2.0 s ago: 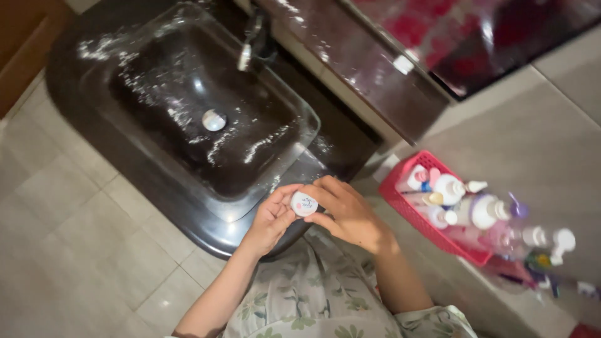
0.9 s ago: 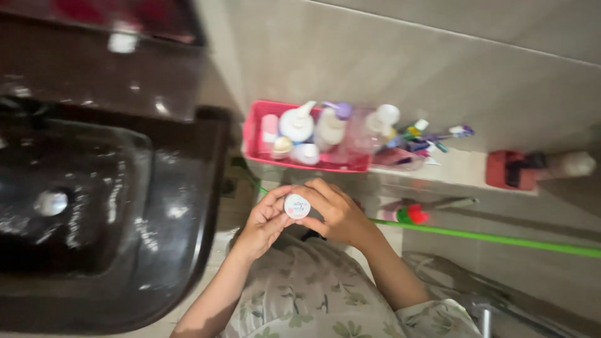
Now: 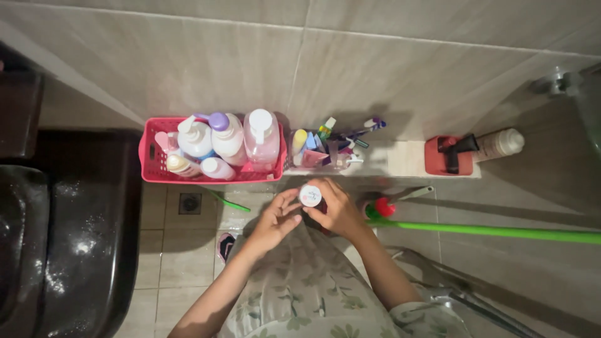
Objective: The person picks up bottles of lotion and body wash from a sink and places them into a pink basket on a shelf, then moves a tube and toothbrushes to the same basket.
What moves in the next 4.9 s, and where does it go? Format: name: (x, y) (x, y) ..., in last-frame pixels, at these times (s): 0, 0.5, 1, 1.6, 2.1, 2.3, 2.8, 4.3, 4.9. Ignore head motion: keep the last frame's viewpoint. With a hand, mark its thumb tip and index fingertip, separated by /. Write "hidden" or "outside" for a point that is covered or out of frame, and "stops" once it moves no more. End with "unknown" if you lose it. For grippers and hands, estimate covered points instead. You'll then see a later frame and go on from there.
small jar with white lid: (311, 196) (314, 177) (331, 176) (390, 181) (447, 151) (445, 137) (404, 145) (364, 148) (366, 149)
small square red container: (448, 156) (448, 156) (448, 156) (448, 156) (448, 156) (423, 133) (387, 139) (353, 141) (352, 144)
dark bottle with pink cap: (445, 147) (445, 147) (445, 147) (445, 147) (445, 147) (445, 147) (410, 123) (369, 124) (370, 125)
black squeeze tube: (464, 145) (464, 145) (464, 145) (464, 145) (464, 145) (464, 145) (429, 122) (391, 123) (388, 122)
black squeeze tube: (452, 161) (452, 161) (452, 161) (452, 161) (452, 161) (440, 154) (411, 137) (380, 143) (378, 149)
left hand: (300, 218)/(297, 190) (297, 215)/(293, 189) (315, 214)/(314, 187) (346, 219)/(354, 192) (347, 216)/(352, 197) (357, 216)/(360, 198) (368, 211)/(368, 193) (361, 190)/(366, 160) (362, 194)/(363, 163)
right hand: (307, 208)/(311, 184) (310, 189)/(316, 163) (325, 187)/(338, 163) (379, 188)/(399, 179) (435, 154)/(454, 150) (437, 140)/(449, 138) (397, 157)/(397, 152) (384, 146)/(390, 137) (381, 138)/(391, 117)

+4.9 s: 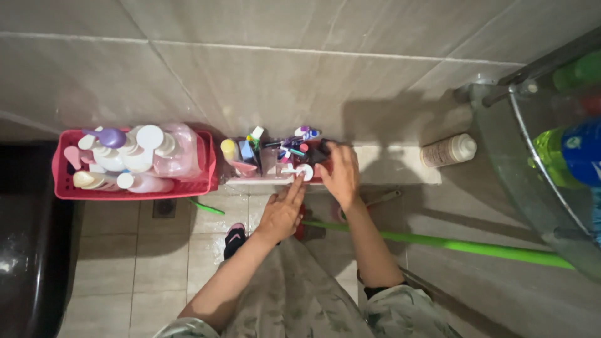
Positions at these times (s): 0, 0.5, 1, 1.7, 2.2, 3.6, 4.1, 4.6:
small jar with white lid: (304, 173) (311, 192) (222, 263) (73, 328) (66, 325) outside outside outside
small square red container: (314, 163) (320, 184) (216, 255) (34, 335) (21, 334) outside outside outside
dark bottle with pink cap: (304, 149) (310, 171) (195, 241) outside (8, 317) outside outside outside
black squeeze tube: (322, 148) (330, 169) (229, 224) (78, 288) outside outside outside outside
black squeeze tube: (323, 174) (321, 178) (224, 242) (51, 313) (43, 312) outside outside outside
left hand: (298, 218)/(301, 186) (300, 221)/(294, 199) (214, 265)/(201, 238) (56, 335)/(49, 306) (49, 332)/(46, 303) outside/(16, 326) outside outside
right hand: (320, 164)/(329, 144) (341, 197)/(341, 192) (241, 240)/(251, 223) outside outside (9, 334)/outside outside outside

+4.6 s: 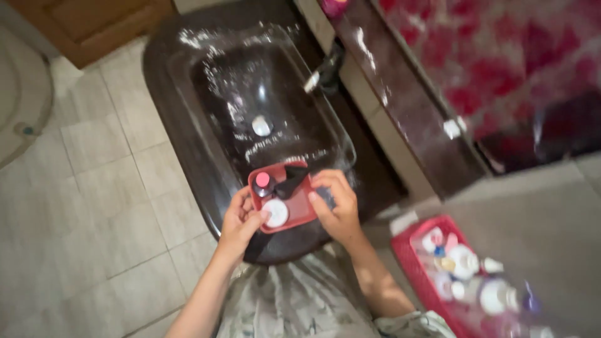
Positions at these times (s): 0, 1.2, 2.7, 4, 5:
small jar with white lid: (274, 213) (194, 91) (220, 72) (247, 177) (389, 291)
small square red container: (284, 197) (203, 76) (231, 63) (258, 173) outside
dark bottle with pink cap: (263, 184) (204, 69) (238, 58) (268, 163) (398, 320)
black squeeze tube: (295, 174) (221, 62) (251, 59) (285, 176) outside
black squeeze tube: (285, 189) (216, 83) (243, 72) (275, 179) outside
magenta bottle with yellow cap: (333, 6) (333, 6) (228, 63) (253, 170) outside
left hand: (264, 212)/(260, 188) (190, 85)/(205, 77) (217, 59)/(237, 59) (244, 168)/(269, 157) (370, 326)/(396, 305)
right hand: (313, 194)/(315, 186) (237, 96)/(232, 89) (209, 62)/(234, 49) (237, 166)/(260, 161) outside

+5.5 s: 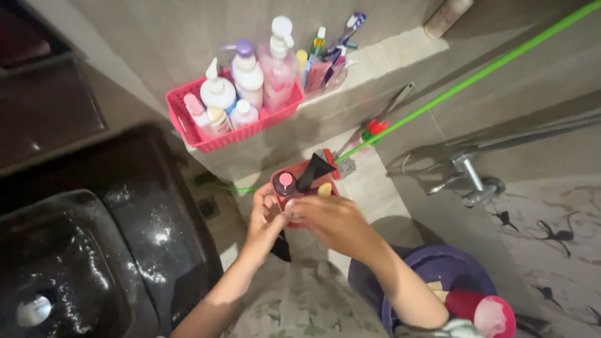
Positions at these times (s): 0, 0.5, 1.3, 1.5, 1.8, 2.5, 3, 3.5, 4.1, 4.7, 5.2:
small jar with white lid: (292, 208) (330, 160) (362, 128) (369, 120) (375, 90) (360, 61) hidden hidden hidden hidden hidden
small square red container: (305, 194) (322, 158) (349, 135) (358, 129) (367, 100) (353, 72) (383, 77) stops
dark bottle with pink cap: (285, 183) (317, 134) (354, 108) (364, 100) (372, 70) (356, 40) hidden hidden hidden hidden hidden
black squeeze tube: (319, 166) (356, 111) (384, 86) (392, 81) (400, 52) (377, 25) (398, 19) hidden hidden hidden hidden
black squeeze tube: (306, 179) (338, 130) (368, 101) (378, 95) (386, 66) hidden hidden hidden hidden hidden hidden
magenta bottle with yellow cap: (325, 192) (344, 156) (370, 129) (378, 124) (385, 95) (370, 66) (392, 76) stops
left hand: (288, 214)/(276, 184) (321, 166)/(304, 139) (360, 131)/(340, 108) (366, 124)/(345, 102) (373, 97)/(357, 79) (362, 88)/(341, 79) (321, 125)/(298, 115) (224, 273)/(190, 275) (170, 321)/(176, 330) (227, 218)/(198, 198) (447, 179)/(454, 135)
right hand: (309, 218)/(300, 206) (352, 166)/(362, 119) (394, 119)/(391, 114) (405, 107)/(400, 98) (409, 79)/(408, 73) (389, 47)/(384, 45) (356, 69)/(350, 56) (231, 227)/(207, 215) (164, 276)/(163, 272) (248, 190)/(239, 150) (476, 172)/(517, 138)

